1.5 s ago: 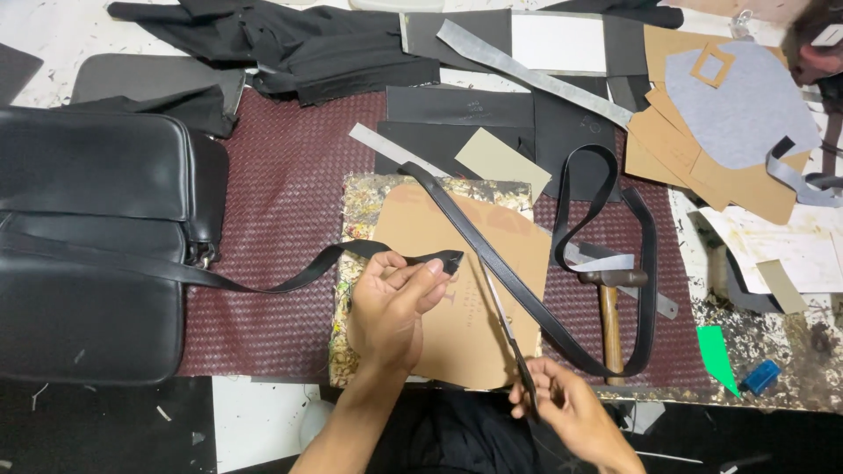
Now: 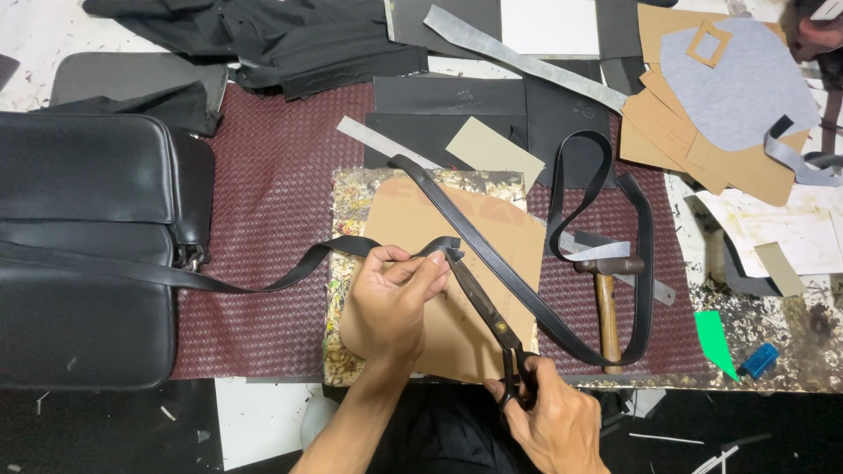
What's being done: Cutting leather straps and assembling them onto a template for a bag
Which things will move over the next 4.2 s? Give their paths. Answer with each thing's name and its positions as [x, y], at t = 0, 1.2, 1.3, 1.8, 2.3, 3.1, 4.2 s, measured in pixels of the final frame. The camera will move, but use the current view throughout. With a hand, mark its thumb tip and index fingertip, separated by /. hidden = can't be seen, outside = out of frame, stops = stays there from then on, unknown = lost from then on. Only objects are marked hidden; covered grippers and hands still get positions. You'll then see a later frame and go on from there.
right hand: [494, 386]/[527, 368] [487, 392]/[529, 378] [487, 391]/[530, 377] [482, 393]/[525, 383] [485, 390]/[528, 380] [482, 386]/[522, 378] [491, 390]/[529, 390]

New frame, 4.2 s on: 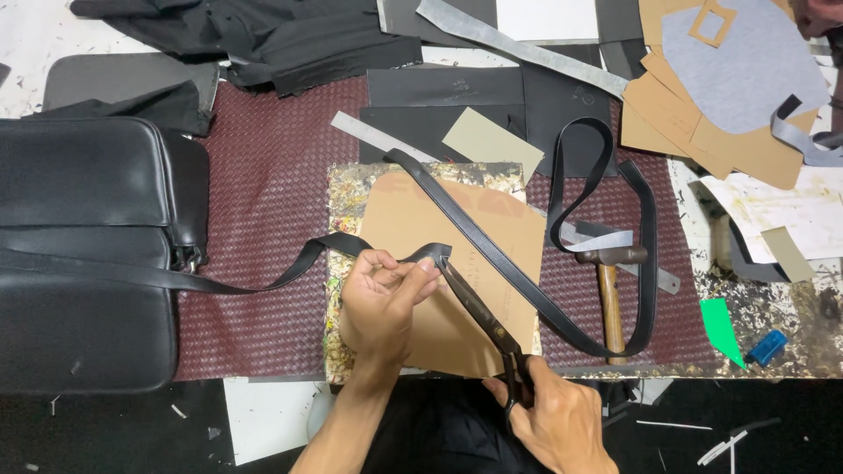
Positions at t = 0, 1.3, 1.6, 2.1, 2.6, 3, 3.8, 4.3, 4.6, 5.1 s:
large metal scissors: [495, 330] [493, 333] [511, 304] [506, 303] [500, 263] stops
left hand: [423, 262]/[397, 267] [429, 263]/[398, 264] [423, 263]/[416, 256] [431, 283]/[432, 279] [447, 303]/[447, 303] [454, 305]/[453, 306] [458, 306]/[461, 308] [466, 307]/[462, 310] [466, 312]/[465, 312] [461, 306]/[460, 311]
right hand: [492, 384]/[531, 384] [490, 384]/[523, 386] [494, 349]/[532, 369] [496, 340]/[505, 316] [470, 299]/[474, 287] [476, 303]/[477, 291] [485, 304]/[485, 293] [477, 306]/[477, 308] [481, 309]/[484, 306] [479, 309]/[474, 303]

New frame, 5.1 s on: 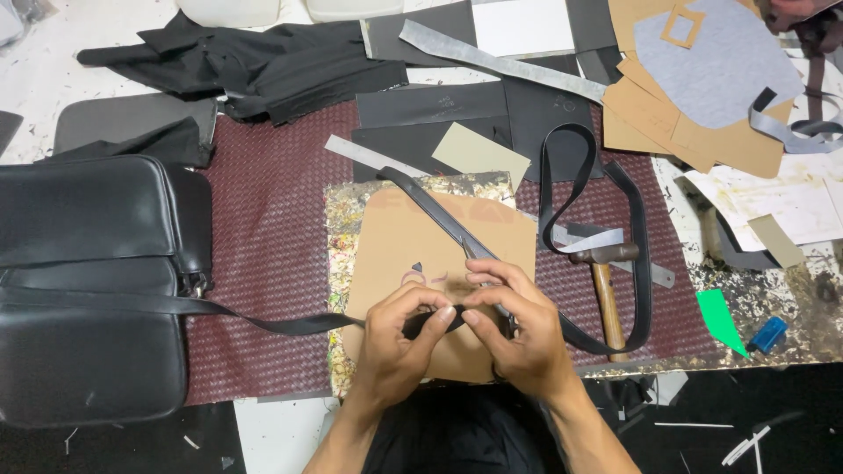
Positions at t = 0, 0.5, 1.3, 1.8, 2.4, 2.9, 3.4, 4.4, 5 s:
right hand: [468, 311]/[464, 306] [467, 309]/[467, 313] [464, 313]/[468, 312] [471, 314]/[469, 315] [475, 313]/[478, 320] [463, 328]/[460, 313] [461, 326]/[461, 317] [465, 328]/[468, 323] [467, 325]/[469, 321]

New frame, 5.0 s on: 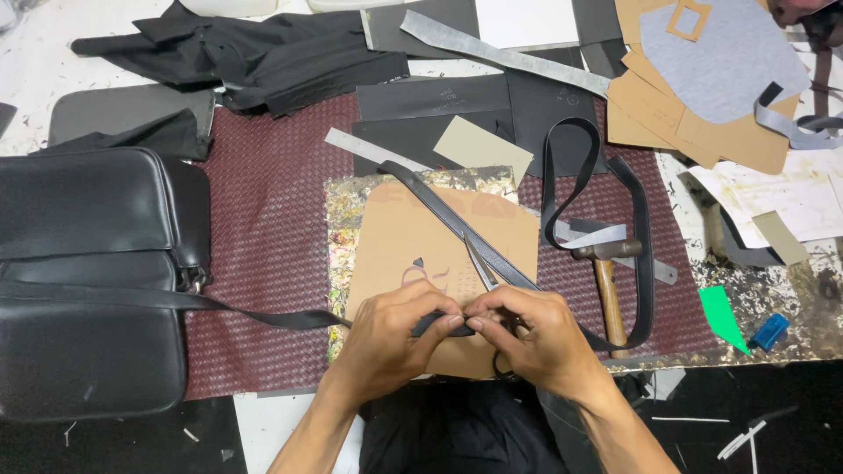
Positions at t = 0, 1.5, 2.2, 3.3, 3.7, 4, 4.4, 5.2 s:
left hand: [458, 318]/[455, 319] [444, 297]/[450, 304] [430, 288]/[420, 267] [432, 298]/[432, 262] [459, 310]/[456, 299] [442, 303]/[445, 309] [436, 298]/[437, 291] [427, 302]/[447, 309]
right hand: [471, 322]/[472, 318] [461, 301]/[462, 294] [447, 308]/[462, 259] [475, 302]/[499, 268] [476, 307]/[500, 278] [470, 312]/[501, 258] [443, 305]/[469, 257] [479, 313]/[478, 282]

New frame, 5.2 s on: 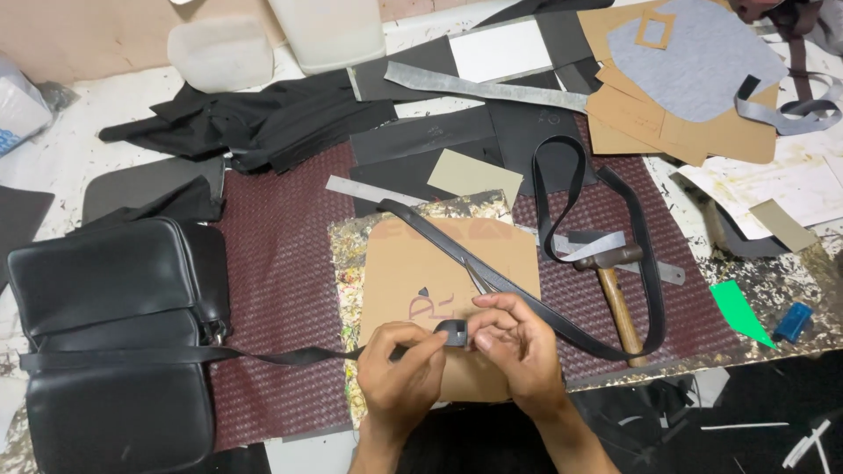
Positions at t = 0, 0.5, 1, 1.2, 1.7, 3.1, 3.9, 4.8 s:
black leather bag strap: [263, 358] [267, 359] [268, 360] [270, 359] [272, 361] [278, 357] stops
left hand: [427, 331]/[445, 335] [457, 344]/[452, 334] [458, 335]/[459, 337] [463, 337]/[464, 339] [459, 337]/[465, 338] [462, 333]/[459, 336] [461, 336]/[467, 334] [441, 330]/[444, 331]
right hand: [478, 335]/[476, 305] [467, 348]/[476, 314] [474, 348]/[477, 317] [472, 344]/[481, 315] [479, 355]/[483, 313] [477, 335]/[479, 334] [479, 336]/[476, 331] [478, 324]/[471, 321]

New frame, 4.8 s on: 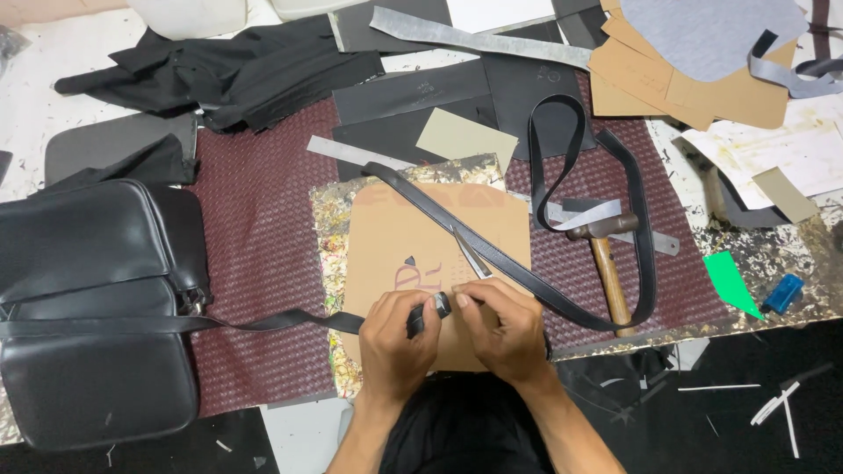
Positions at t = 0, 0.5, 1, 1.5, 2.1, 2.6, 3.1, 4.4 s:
left hand: [426, 300]/[428, 301] [438, 302]/[438, 303] [449, 308]/[448, 297] [442, 303]/[445, 294] [436, 297]/[431, 293] [436, 299]/[439, 296] [442, 299]/[437, 295] [444, 302]/[440, 293]
right hand: [464, 294]/[457, 291] [451, 302]/[454, 299] [458, 299]/[456, 302] [461, 295]/[461, 295] [448, 302]/[451, 300] [457, 305]/[460, 308] [454, 296]/[452, 293] [452, 295]/[447, 291]

